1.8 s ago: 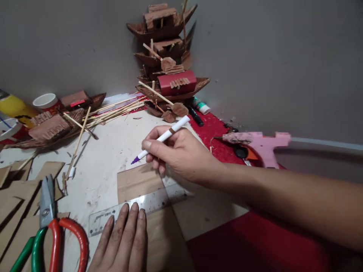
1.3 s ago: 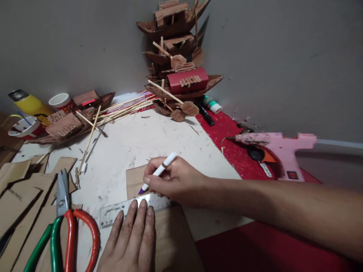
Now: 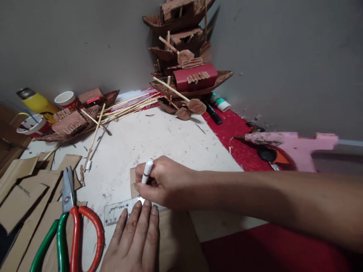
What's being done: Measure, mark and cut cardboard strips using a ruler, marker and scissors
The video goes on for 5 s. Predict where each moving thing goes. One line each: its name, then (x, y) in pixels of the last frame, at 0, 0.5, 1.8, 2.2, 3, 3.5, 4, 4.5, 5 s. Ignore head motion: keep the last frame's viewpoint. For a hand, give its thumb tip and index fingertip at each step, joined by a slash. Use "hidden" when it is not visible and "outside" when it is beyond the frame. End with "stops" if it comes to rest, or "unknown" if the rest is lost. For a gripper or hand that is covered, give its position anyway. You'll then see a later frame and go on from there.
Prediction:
white marker with purple tip: (146, 176) (155, 168) (165, 167) (251, 197) (242, 207) (213, 181) (230, 171) (235, 169) (249, 170)
clear plastic ruler: (142, 207) (144, 205) (149, 204) (155, 206) (172, 211) (183, 140) (211, 123) (217, 106) (201, 109)
wide cardboard strip: (166, 222) (166, 222) (166, 222) (166, 222) (166, 222) (155, 226) (146, 206) (142, 190) (160, 208)
left hand: (162, 255)/(156, 212) (169, 260)/(157, 210) (167, 259)/(157, 210) unknown
right hand: (140, 188)/(145, 194) (157, 182)/(165, 188) (175, 177)/(183, 183) (212, 188)/(195, 188) (238, 223)/(228, 221) (195, 184)/(201, 187) (209, 177)/(219, 182) (214, 174)/(223, 178) (220, 171)/(224, 173)

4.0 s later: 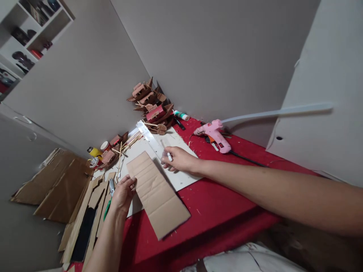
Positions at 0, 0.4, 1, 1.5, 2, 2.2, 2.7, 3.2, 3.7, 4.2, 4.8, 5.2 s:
white marker with purple tip: (168, 155) (169, 154) (171, 152) (171, 158) (173, 146) (171, 147) (173, 147) (174, 148) (169, 145) (168, 144) (167, 152) (168, 151)
clear plastic ruler: (151, 140) (149, 135) (146, 137) (147, 165) (153, 161) (151, 165) (151, 158) (145, 160) (149, 160) stops
wide cardboard strip: (156, 193) (154, 186) (170, 197) (174, 191) stops
left hand: (132, 174)/(135, 172) (133, 168)/(136, 167) (142, 176)/(140, 171) (142, 172)/(141, 158) (146, 172)/(144, 166) (144, 170)/(143, 164) (145, 165)/(145, 161) (144, 161)/(143, 164) (147, 161)/(146, 163) stops
right hand: (162, 160)/(163, 160) (162, 158)/(163, 158) (162, 156)/(163, 156) (160, 164)/(162, 165) (162, 150)/(163, 149) (159, 152)/(160, 150) (161, 149)/(162, 148) (164, 148)/(164, 149) (160, 139)/(161, 145) (158, 143)/(158, 144) (157, 155)/(158, 154) (158, 155)/(160, 155)

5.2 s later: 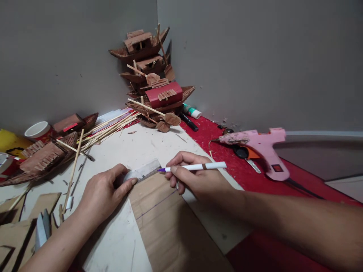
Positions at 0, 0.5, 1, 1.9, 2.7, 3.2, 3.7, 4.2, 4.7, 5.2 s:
white marker with purple tip: (193, 167) (192, 166) (186, 173) (174, 182) (174, 182) (173, 182) (190, 169) (192, 168) (195, 158) (194, 160)
right hand: (168, 172)/(169, 171) (170, 168)/(169, 166) (169, 177)/(164, 175) (163, 184)/(155, 185) (162, 185)/(156, 186) (164, 185)/(155, 186) (173, 171)/(168, 169) (176, 172)/(172, 172) (180, 162)/(176, 162) (181, 164)/(175, 165)

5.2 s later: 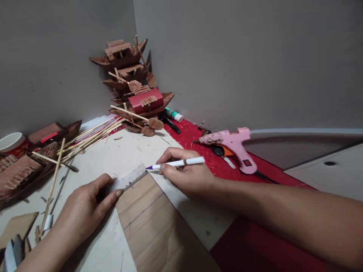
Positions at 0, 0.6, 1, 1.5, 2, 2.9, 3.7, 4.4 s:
white marker with purple tip: (176, 163) (166, 176) (164, 177) (163, 178) (164, 179) (174, 169) (172, 170) (171, 172)
clear plastic ruler: (124, 182) (124, 182) (124, 182) (124, 182) (125, 182) (120, 184) (95, 201) (97, 203)
left hand: (119, 192)/(111, 193) (119, 191)/(111, 194) (118, 192)/(111, 195) (118, 192)/(111, 195) (118, 192)/(111, 194) (114, 190)/(109, 190) (86, 212)/(79, 212) (91, 211)/(84, 214)
right hand: (164, 168)/(159, 170) (157, 182)/(151, 183) (155, 183)/(150, 185) (154, 183)/(149, 185) (154, 185)/(150, 186) (157, 173)/(153, 172) (156, 173)/(149, 171) (156, 175)/(149, 174)

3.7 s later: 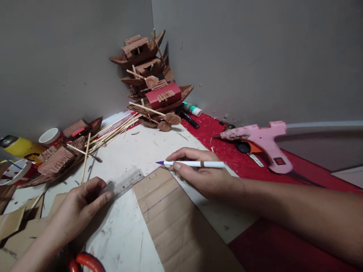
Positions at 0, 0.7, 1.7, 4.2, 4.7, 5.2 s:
white marker with purple tip: (191, 163) (189, 165) (172, 181) (170, 183) (170, 183) (215, 173)
clear plastic ruler: (118, 187) (120, 189) hidden (121, 190) (121, 190) (128, 199)
right hand: (174, 165)/(166, 163) (173, 167)/(167, 167) (161, 185)/(155, 184) (159, 187)/(152, 186) (160, 188)/(153, 186) (184, 178)/(181, 172)

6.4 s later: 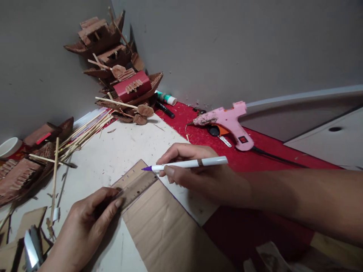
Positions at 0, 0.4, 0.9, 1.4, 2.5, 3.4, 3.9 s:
white marker with purple tip: (185, 164) (185, 165) (184, 168) (179, 186) (178, 185) (179, 180) (171, 193)
right hand: (165, 170)/(159, 172) (165, 173)/(159, 174) (161, 174)/(157, 176) (159, 192)/(157, 198) (160, 191)/(157, 197) (162, 189)/(159, 191) (158, 201)/(153, 205)

